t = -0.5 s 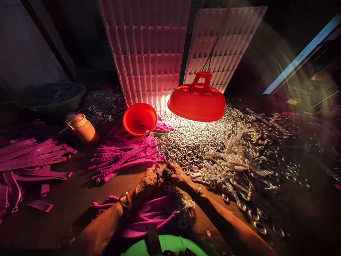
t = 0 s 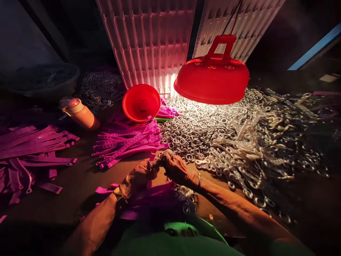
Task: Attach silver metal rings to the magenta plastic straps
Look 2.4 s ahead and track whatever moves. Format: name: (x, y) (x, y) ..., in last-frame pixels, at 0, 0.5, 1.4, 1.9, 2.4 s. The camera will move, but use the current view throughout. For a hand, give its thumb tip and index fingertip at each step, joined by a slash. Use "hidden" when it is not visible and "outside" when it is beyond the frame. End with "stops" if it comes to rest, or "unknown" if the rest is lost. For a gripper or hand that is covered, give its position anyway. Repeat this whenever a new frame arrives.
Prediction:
magenta plastic strap: (151, 162) (153, 162) (158, 160) (162, 177) (168, 207)
left hand: (161, 162)/(156, 167) (157, 151)/(160, 156) (164, 157)/(159, 165) unknown
right hand: (164, 169)/(160, 164) (170, 138)/(169, 142) unknown

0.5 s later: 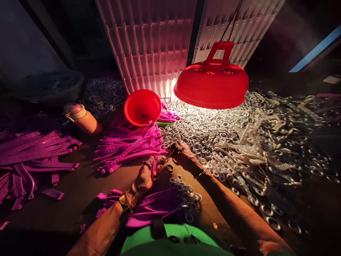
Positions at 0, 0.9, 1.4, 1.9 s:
magenta plastic strap: (155, 167) (159, 165) (163, 184) (170, 216)
left hand: (158, 156)/(162, 161) (165, 162)/(160, 170) unknown

